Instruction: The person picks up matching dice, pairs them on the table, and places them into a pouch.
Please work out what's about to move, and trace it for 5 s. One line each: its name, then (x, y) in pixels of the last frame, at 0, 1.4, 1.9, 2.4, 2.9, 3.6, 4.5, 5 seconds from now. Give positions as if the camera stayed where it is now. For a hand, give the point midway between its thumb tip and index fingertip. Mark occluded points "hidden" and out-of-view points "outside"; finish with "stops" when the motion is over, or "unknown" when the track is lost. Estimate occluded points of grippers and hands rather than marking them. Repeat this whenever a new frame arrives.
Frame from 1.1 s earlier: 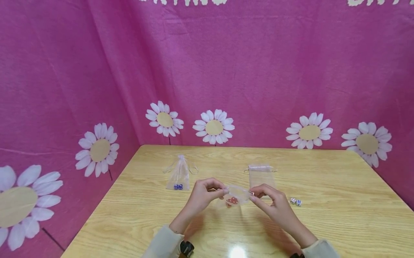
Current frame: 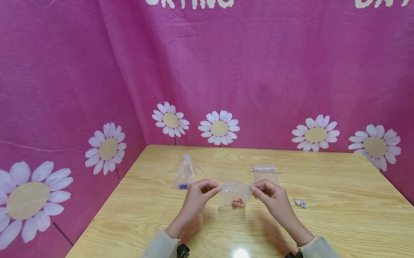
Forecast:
red die: (240, 203) (241, 201) (238, 198) stops
sheer drawstring pouch: (235, 196) (236, 193) (233, 189) (228, 184) (228, 182) (228, 182) (232, 179) (232, 179)
left hand: (223, 185) (208, 178) (204, 175) (203, 166) (206, 159) (208, 163) (225, 163) (253, 169)
right hand: (252, 186) (272, 178) (270, 175) (262, 171) (259, 166) (256, 166) (279, 173) (303, 179)

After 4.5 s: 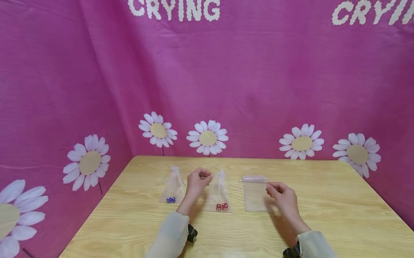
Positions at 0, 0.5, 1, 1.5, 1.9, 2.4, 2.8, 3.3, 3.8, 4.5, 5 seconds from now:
white die: (293, 215) (293, 215) (293, 215) (293, 215) (293, 215) (293, 214) (293, 214) (309, 204) (315, 207) (276, 207) (258, 210)
left hand: (214, 173) (242, 178) (256, 192) (253, 197) stops
right hand: (267, 182) (291, 187) (293, 192) (293, 198) (298, 202) (291, 212) (292, 211) (306, 200) (312, 204) (277, 204) (259, 207)

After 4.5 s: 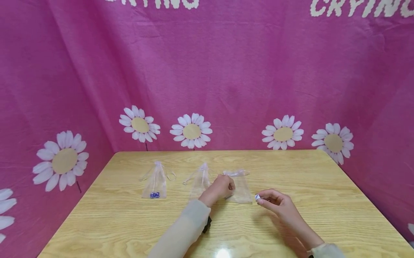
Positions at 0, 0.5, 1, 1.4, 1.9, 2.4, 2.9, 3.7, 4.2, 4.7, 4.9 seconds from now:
white die: (257, 197) (240, 201) (231, 220) (227, 233) (229, 239) stops
white die: (269, 201) (269, 201) (269, 201) (269, 201) (269, 201) (269, 201) (269, 201) (269, 201) (268, 202) (273, 199) (280, 201)
right hand: (258, 195) (241, 198) (231, 216) (227, 231) (229, 238) (236, 223) (263, 207) (269, 197) (266, 199) (272, 196) (278, 197)

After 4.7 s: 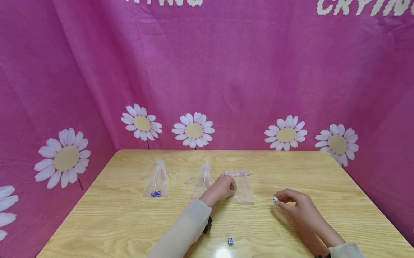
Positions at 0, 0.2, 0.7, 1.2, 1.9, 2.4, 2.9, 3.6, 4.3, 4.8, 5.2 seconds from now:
sheer drawstring pouch: (241, 187) (241, 187) (241, 187) (241, 187) (241, 187) (241, 187) (241, 191) (239, 195) (236, 197) (238, 198) (240, 194)
white die: (276, 200) (282, 203) (293, 208) (277, 209) (243, 229) (240, 238) stops
left hand: (236, 188) (236, 188) (236, 188) (237, 188) (236, 189) (236, 188) (237, 191) (233, 195) (231, 201) (231, 201) (226, 193)
right hand: (274, 197) (280, 199) (291, 204) (277, 205) (243, 227) (240, 236) (246, 226) (256, 214) (246, 188) (242, 187) (246, 187)

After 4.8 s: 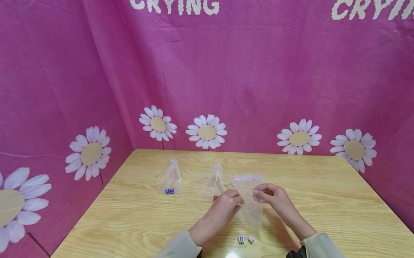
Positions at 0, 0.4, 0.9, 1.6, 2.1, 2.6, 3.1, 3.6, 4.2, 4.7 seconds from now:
sheer drawstring pouch: (249, 199) (251, 194) (248, 198) (253, 207) (254, 208) (253, 208) (254, 205) (254, 203) stops
left hand: (243, 201) (238, 193) (236, 188) (239, 195) (242, 198) (243, 200) (243, 196) (242, 194) stops
right hand: (253, 187) (258, 188) (257, 198) (261, 204) (266, 203) (264, 205) (268, 199) (277, 202) (253, 228) (251, 236)

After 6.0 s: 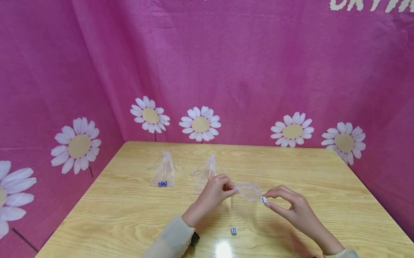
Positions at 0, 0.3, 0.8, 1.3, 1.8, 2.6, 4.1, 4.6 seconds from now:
white die: (234, 231) (234, 231) (234, 231) (234, 231) (234, 231) (233, 230) (261, 194) (257, 194)
right hand: (265, 198) (260, 193) (259, 193) (260, 195) (262, 203) (233, 228) (262, 193) (256, 190)

